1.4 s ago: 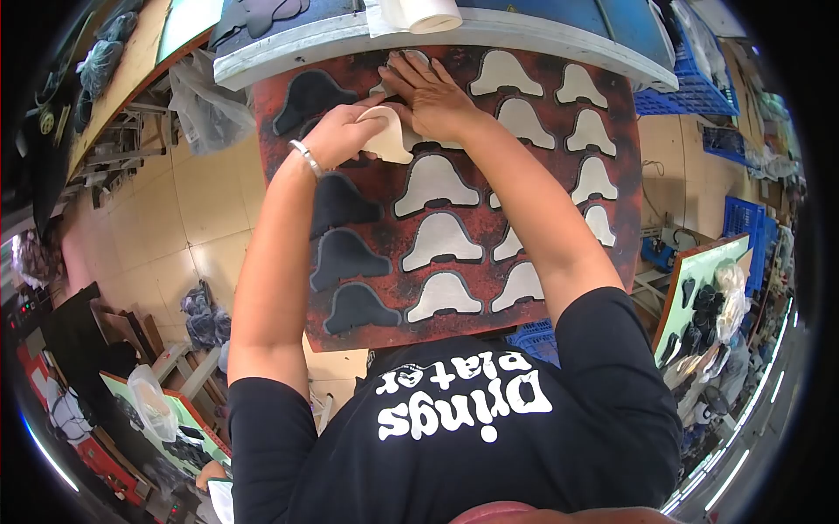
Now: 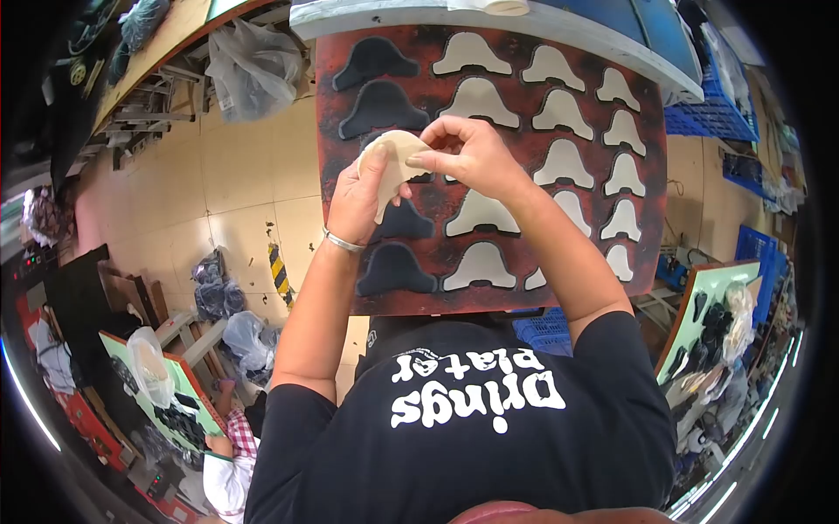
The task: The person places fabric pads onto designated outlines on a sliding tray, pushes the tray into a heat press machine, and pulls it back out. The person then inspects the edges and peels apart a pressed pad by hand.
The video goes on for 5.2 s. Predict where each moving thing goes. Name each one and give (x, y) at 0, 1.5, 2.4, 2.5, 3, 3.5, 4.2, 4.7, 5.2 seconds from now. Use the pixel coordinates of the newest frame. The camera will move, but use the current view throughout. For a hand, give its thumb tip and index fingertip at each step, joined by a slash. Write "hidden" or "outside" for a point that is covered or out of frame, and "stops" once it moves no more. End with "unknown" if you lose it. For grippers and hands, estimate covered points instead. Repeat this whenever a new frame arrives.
stack of cream fabric pads: (395, 162) (336, 122) (344, 118) (345, 118) (348, 119) (345, 117) (308, 135) (314, 178) (346, 161)
left hand: (379, 145)/(408, 146) (322, 100)/(342, 92) (336, 96)/(351, 83) (337, 96)/(351, 82) (337, 96)/(351, 83) (337, 94)/(352, 91) (293, 117)/(319, 121) (302, 156)/(324, 161) (338, 144)/(354, 128)
right hand: (418, 154)/(419, 155) (379, 53)/(382, 52) (394, 56)/(404, 35) (396, 56)/(406, 35) (394, 56)/(405, 38) (348, 82)/(350, 56) (330, 123)/(333, 122) (384, 92)/(386, 93) (388, 96)/(391, 93)

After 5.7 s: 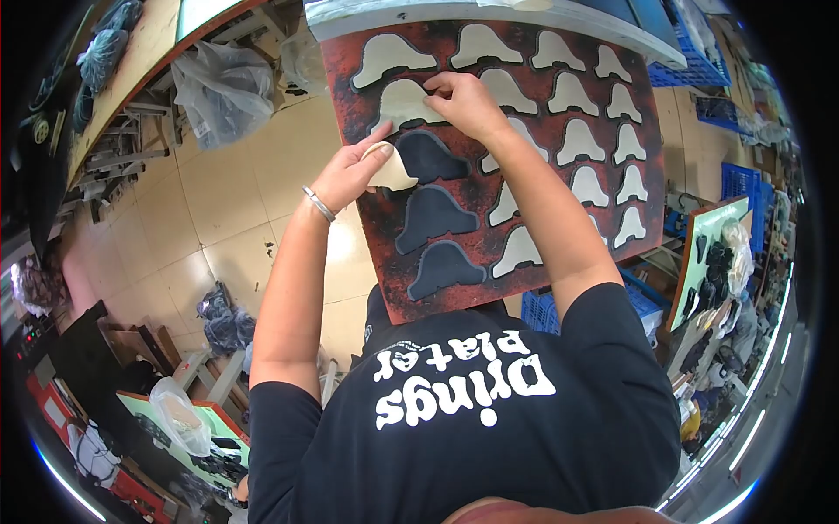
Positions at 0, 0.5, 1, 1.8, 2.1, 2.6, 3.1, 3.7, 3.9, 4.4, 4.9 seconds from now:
stack of cream fabric pads: (389, 168) (391, 165) (393, 163) (362, 169) (370, 220) (404, 227) (403, 168) (402, 157) stops
left hand: (389, 149)/(391, 129) (389, 147)/(391, 126) (392, 143)/(393, 124) (347, 148)/(368, 147) (352, 199)/(376, 203) (393, 212)/(415, 206) (396, 153)/(403, 156) (396, 140)/(398, 127) (397, 140)/(397, 126) (394, 139)/(396, 141) (395, 142)/(393, 144)
right hand: (429, 98)/(429, 86) (430, 100)/(431, 87) (429, 101)/(431, 86) (392, 143)/(384, 99) (402, 177)/(401, 153) (424, 218)/(422, 214) (420, 103)/(427, 87) (412, 92)/(417, 85) (414, 87)/(418, 86) (416, 86)/(416, 86) (414, 93)/(411, 77)

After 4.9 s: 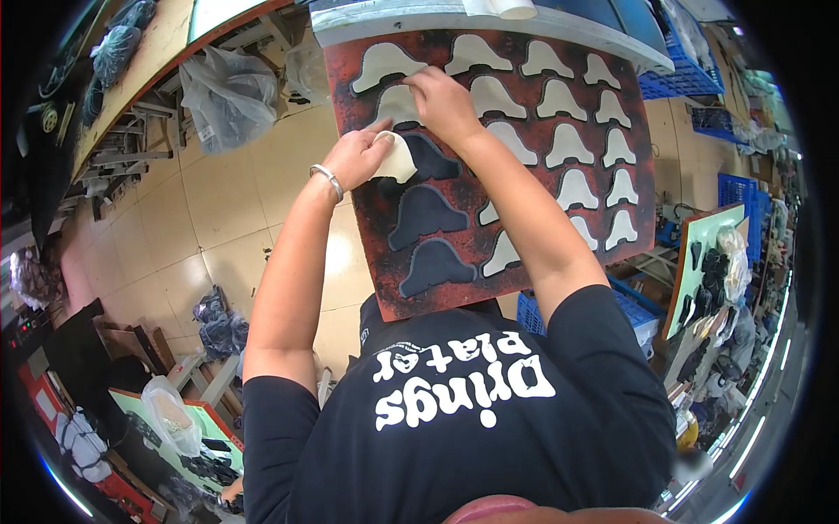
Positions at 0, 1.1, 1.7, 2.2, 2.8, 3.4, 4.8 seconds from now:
stack of cream fabric pads: (396, 157) (360, 204) (384, 175) (384, 173) (385, 173) (382, 171) (376, 249)
left hand: (389, 140)/(388, 144) (345, 191)/(365, 186) (377, 160)/(377, 174) (377, 158)/(377, 167) (377, 157)/(380, 160) (375, 155)/(379, 153) (356, 235)/(379, 233)
right hand: (408, 96)/(405, 82) (400, 136)/(394, 103) (441, 126)/(440, 108) (439, 125)/(438, 112) (440, 123)/(438, 113) (382, 150)/(372, 110) (429, 155)/(427, 152)

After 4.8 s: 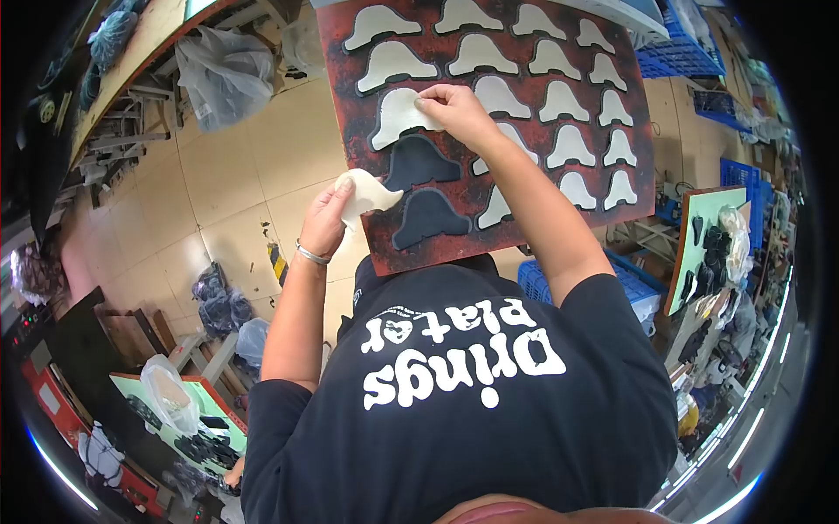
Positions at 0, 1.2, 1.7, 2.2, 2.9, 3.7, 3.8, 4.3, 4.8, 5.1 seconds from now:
stack of cream fabric pads: (366, 194) (390, 179) (390, 177) (391, 177) (388, 199) (347, 218) (349, 225) (419, 227) hidden hidden
left hand: (346, 178)/(369, 179) (382, 163)/(396, 162) (384, 161)/(391, 143) (382, 159)/(388, 141) (382, 191)/(395, 192) (332, 224)/(343, 211) (336, 230)/(347, 218) (410, 229)/(420, 222) (383, 242)/(393, 225) (393, 234)/(400, 208)
right hand: (418, 102)/(417, 102) (425, 105)/(423, 85) (426, 105)/(423, 91) (392, 153)/(380, 117) (408, 201)/(408, 181) (435, 272)/(420, 231) (435, 274)/(421, 233) (444, 221)/(440, 213) (437, 166)/(434, 163) (432, 159)/(430, 154)

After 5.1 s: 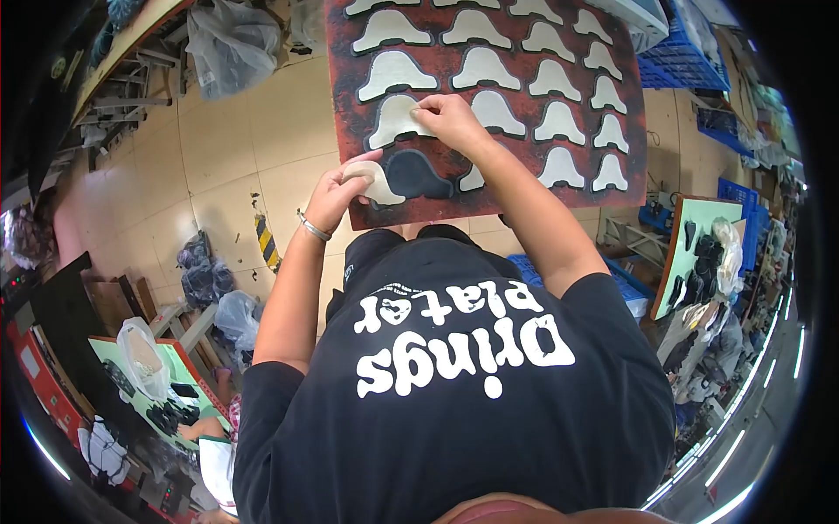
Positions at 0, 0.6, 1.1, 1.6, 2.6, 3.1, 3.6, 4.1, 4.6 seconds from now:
left hand: (368, 179)/(379, 156) (379, 169)/(385, 140) (384, 173)/(385, 141) (386, 173)/(385, 139) (371, 183)/(376, 182) (371, 184)/(376, 180) (369, 183)/(375, 174) (373, 182)/(376, 177) (377, 183)/(381, 179)
right hand: (415, 115)/(415, 113) (413, 115)/(414, 112) (427, 118)/(425, 101) (425, 120)/(425, 100) (389, 163)/(382, 117) (410, 113)/(417, 100) (408, 102)/(414, 101) stops

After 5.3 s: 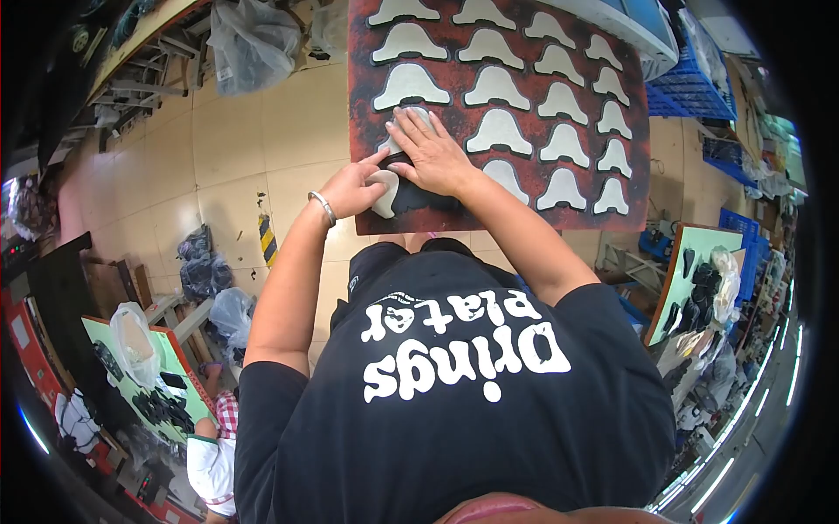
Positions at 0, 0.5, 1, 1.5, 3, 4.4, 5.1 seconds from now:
cream fabric pad: (384, 191) (398, 193) (417, 181) stops
left hand: (381, 187)/(387, 181) (396, 198)/(401, 195) (397, 197)/(390, 197) (395, 199)/(388, 196) (405, 205)/(393, 185) (444, 239)/(454, 193) (435, 250)/(421, 198)
right hand: (394, 164)/(392, 124) (428, 209)/(426, 204) (444, 196)/(447, 195) (443, 195)/(447, 195) (442, 196)/(447, 195) (546, 243)/(537, 243) (547, 240)/(536, 240)

